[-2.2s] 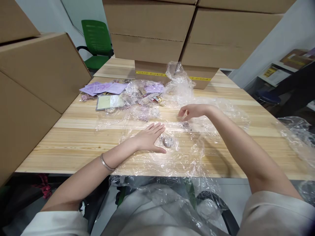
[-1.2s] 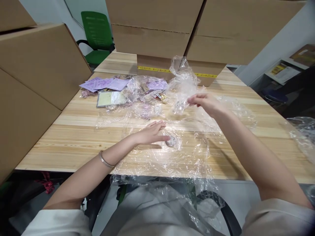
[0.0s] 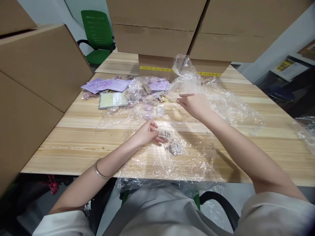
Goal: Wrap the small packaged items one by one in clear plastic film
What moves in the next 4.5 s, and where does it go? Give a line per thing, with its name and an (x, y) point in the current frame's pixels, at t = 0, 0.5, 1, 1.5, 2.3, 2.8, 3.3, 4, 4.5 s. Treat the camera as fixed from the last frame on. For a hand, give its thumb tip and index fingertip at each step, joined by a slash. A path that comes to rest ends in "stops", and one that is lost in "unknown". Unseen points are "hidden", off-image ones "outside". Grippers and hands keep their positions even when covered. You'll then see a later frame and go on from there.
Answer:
clear plastic film sheet: (170, 156) (170, 156) (175, 145) (182, 151) (184, 152) (180, 148) (177, 149) stops
small packet of silver beads: (175, 149) (175, 149) (175, 149) (175, 149) (175, 149) (184, 141) (180, 139) (178, 142) (177, 146)
small clear packet of trinkets: (165, 135) (170, 136) (170, 136) (170, 136) (170, 136) (168, 137) (164, 137) (161, 138) (161, 145)
left hand: (160, 131)/(159, 127) (164, 124)/(164, 121) unknown
right hand: (179, 102)/(177, 105) (190, 137)/(183, 129) (194, 117)/(197, 116) (214, 130)/(208, 135) (207, 145)/(208, 136) (205, 143)/(213, 138) (215, 148)/(213, 149) (204, 146)/(212, 141) (211, 152)/(210, 155)

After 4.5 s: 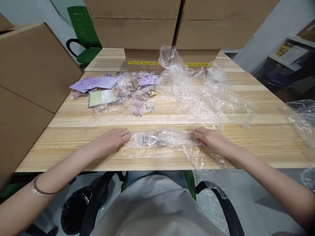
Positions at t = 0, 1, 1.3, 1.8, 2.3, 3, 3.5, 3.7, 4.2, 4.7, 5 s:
clear plastic film sheet: (162, 141) (161, 141) (156, 141) (164, 139) (163, 138) (167, 138) (165, 134) (162, 129) (163, 119) (164, 111) (165, 113)
left hand: (122, 143)/(125, 144) (126, 152)/(126, 151) (126, 146)/(130, 141) (140, 133)/(146, 134) (166, 143)/(156, 132) (171, 146)/(160, 127) (170, 141)/(160, 130) (163, 133)/(151, 124) (166, 126)/(154, 115) (168, 118)/(162, 107) (167, 121)/(161, 112)
right hand: (199, 142)/(198, 145) (196, 150)/(197, 146) (158, 157)/(153, 136) (157, 150)/(153, 133) (167, 153)/(163, 129) (165, 150)/(163, 133) (163, 141)/(163, 118) (178, 128)/(171, 109) (167, 122)/(159, 114) unknown

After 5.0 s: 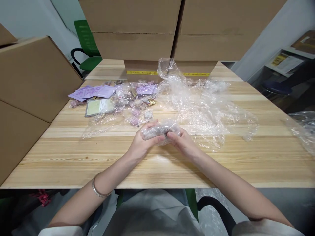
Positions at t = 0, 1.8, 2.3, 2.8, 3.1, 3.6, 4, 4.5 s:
clear plastic film sheet: (160, 131) (223, 76) (222, 70) (224, 67) stops
clear plastic film sheet: hidden (211, 93) (211, 93) (210, 89) (220, 60) (160, 131) (178, 121) (167, 130)
left hand: (164, 136)/(159, 125) (157, 126)/(157, 128) (156, 127)/(155, 132) (159, 128)/(159, 133) (161, 131)/(161, 127) (158, 140)/(158, 125) (144, 122)/(152, 127) (148, 132)/(147, 137)
right hand: (166, 133)/(162, 126) (222, 80)/(223, 82) (217, 72)/(219, 72) (210, 86)/(211, 84) (212, 80)/(222, 69) (170, 116)/(160, 119) (190, 111)/(188, 113) (207, 113)/(199, 123)

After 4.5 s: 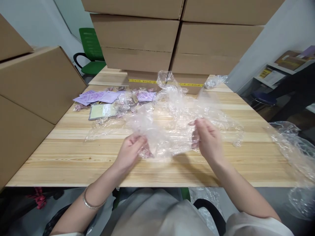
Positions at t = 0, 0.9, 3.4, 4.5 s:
clear plastic film sheet: (165, 134) (150, 156) (148, 154) (148, 154)
stack of flat purple packets: (106, 96) (106, 96) (95, 97) (167, 150)
left hand: (150, 136)/(148, 140) (116, 127)/(132, 125) (104, 107)/(100, 93) (170, 165)/(172, 140)
right hand: (197, 122)/(191, 129) (173, 133)/(168, 135) (188, 140)/(189, 136) (206, 141)/(196, 134)

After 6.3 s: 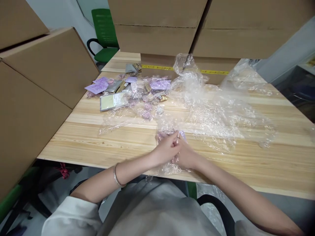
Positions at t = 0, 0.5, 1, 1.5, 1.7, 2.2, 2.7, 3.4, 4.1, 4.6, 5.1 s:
clear plastic film sheet: (170, 143) (173, 144) (175, 144) (175, 145) (176, 144) (176, 136) (178, 134) (175, 148) (173, 165) (196, 161) (283, 105)
stack of flat purple packets: (171, 141) (171, 141) (171, 141) (171, 141) (171, 141) (171, 141) (171, 141) (175, 154) (172, 166) (192, 163) (281, 106)
left hand: (183, 145)/(181, 130) (186, 142)/(186, 132) (153, 144)/(165, 138) (172, 167)/(182, 154) (169, 174)/(180, 159) (171, 171)/(180, 164) (168, 152)/(180, 140) (163, 159)/(171, 153) (160, 167)/(175, 165) (193, 160)/(193, 158) (172, 135)/(172, 140)
right hand: (164, 153)/(155, 142) (182, 151)/(173, 143) (201, 163)/(197, 144) (188, 171)/(178, 163) (187, 162)/(182, 160) (184, 143)/(189, 151) (188, 136)/(193, 143) (173, 144)/(168, 141) (179, 118)/(179, 125) (203, 156)/(189, 138) (291, 105)/(295, 104)

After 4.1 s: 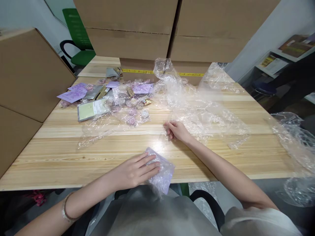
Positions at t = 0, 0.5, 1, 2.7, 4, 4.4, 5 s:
clear plastic film sheet: (160, 172) (179, 166) (246, 102) hidden hidden hidden hidden
stack of flat purple packets: (160, 172) (178, 167) (245, 103) hidden hidden hidden hidden
clear plastic film sheet: (214, 82) (214, 82) (214, 82) hidden (138, 143) (108, 186) (121, 165)
left hand: (148, 176)/(162, 171) (177, 165)/(178, 162) (157, 140)/(158, 145) (153, 129)/(155, 131) (129, 167)/(123, 183) (53, 134)/(55, 145) (97, 130)/(111, 129)
right hand: (163, 122)/(164, 128) (185, 161)/(172, 142) (252, 102)/(255, 101) unknown

